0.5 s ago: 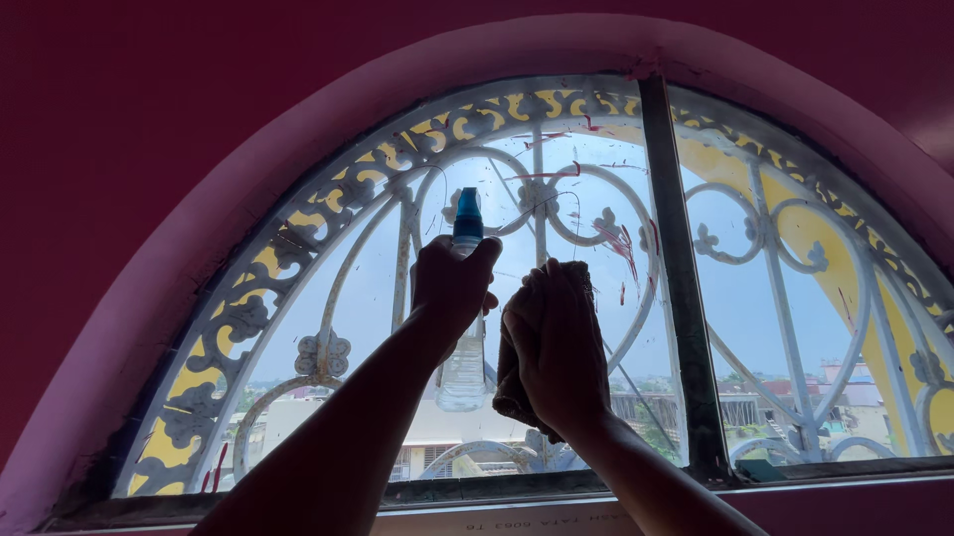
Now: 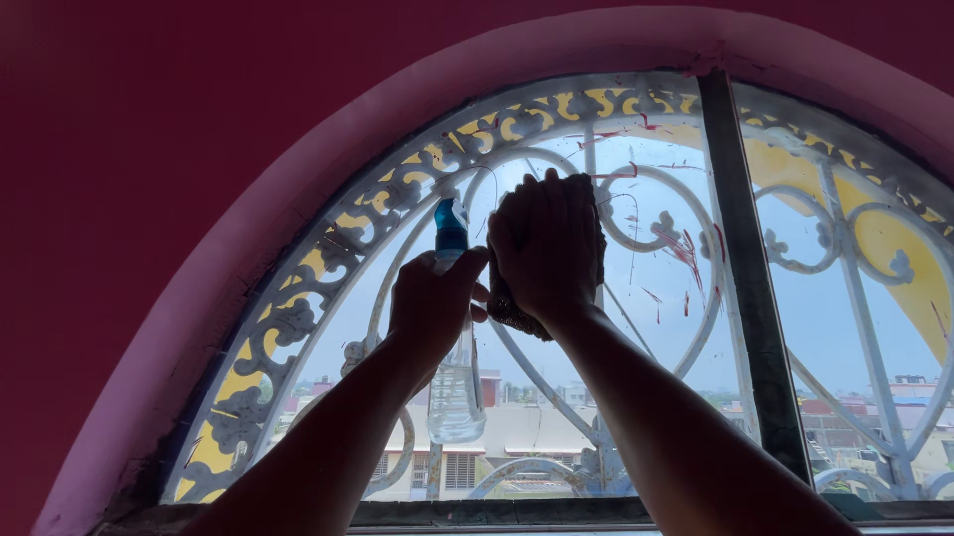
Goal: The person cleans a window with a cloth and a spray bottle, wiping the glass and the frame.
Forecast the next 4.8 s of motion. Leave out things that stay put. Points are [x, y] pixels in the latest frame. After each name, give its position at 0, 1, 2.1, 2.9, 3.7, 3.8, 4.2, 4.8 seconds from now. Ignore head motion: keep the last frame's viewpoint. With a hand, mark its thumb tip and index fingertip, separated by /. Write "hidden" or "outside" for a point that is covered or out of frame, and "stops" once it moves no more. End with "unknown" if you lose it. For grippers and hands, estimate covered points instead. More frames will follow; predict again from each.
clear spray bottle with blue nozzle: [453, 328] [454, 333] [514, 310] [363, 314] [336, 293] [340, 294] [345, 302] [344, 307]
dark cleaning cloth: [547, 255] [545, 265] [644, 221] [453, 225] [426, 246] [460, 233] [582, 228] [475, 226]
left hand: [486, 254]/[476, 276] [475, 259]/[475, 282] [537, 243]/[530, 262] [387, 245]/[391, 261] [356, 226]/[370, 245] [360, 228]/[374, 243] [374, 235]/[382, 252] [377, 244]/[382, 259]
right hand: [497, 224]/[539, 176] [501, 249]/[520, 202] [599, 186]/[641, 153] [389, 213]/[411, 165] [365, 259]/[374, 196] [402, 237]/[419, 186] [534, 206]/[572, 172] [414, 216]/[438, 165]

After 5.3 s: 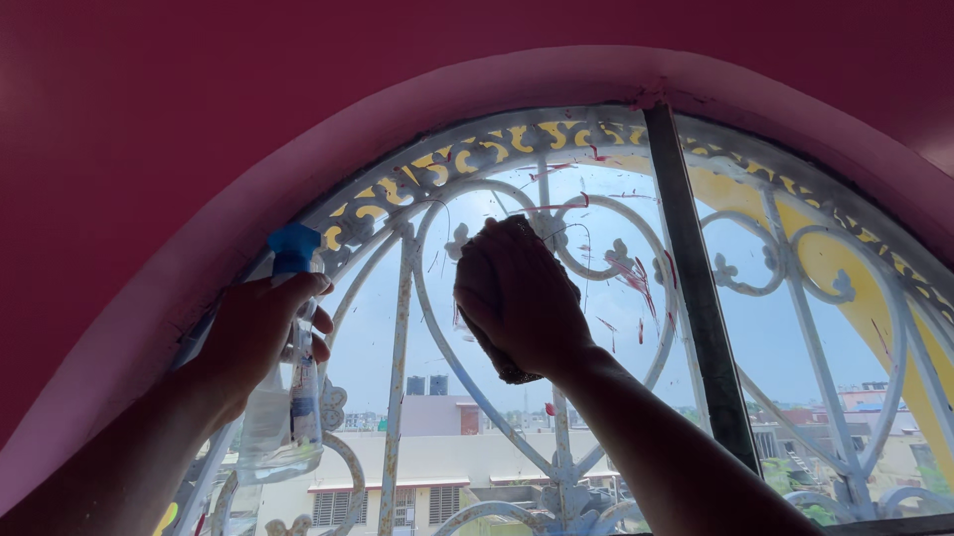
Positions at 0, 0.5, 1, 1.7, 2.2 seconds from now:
clear spray bottle with blue nozzle: [286, 357] [338, 376] [339, 367] [327, 363] [378, 361]
dark cleaning cloth: [516, 299] [581, 290] [517, 251] [494, 271] [623, 299]
left hand: [324, 286]/[327, 305] [376, 302]/[370, 327] [366, 300]/[370, 315] [357, 292]/[361, 304] [418, 299]/[406, 317]
right hand: [458, 293]/[474, 236] [529, 277]/[551, 233] [466, 232]/[492, 197] [432, 275]/[452, 217] [572, 284]/[607, 240]

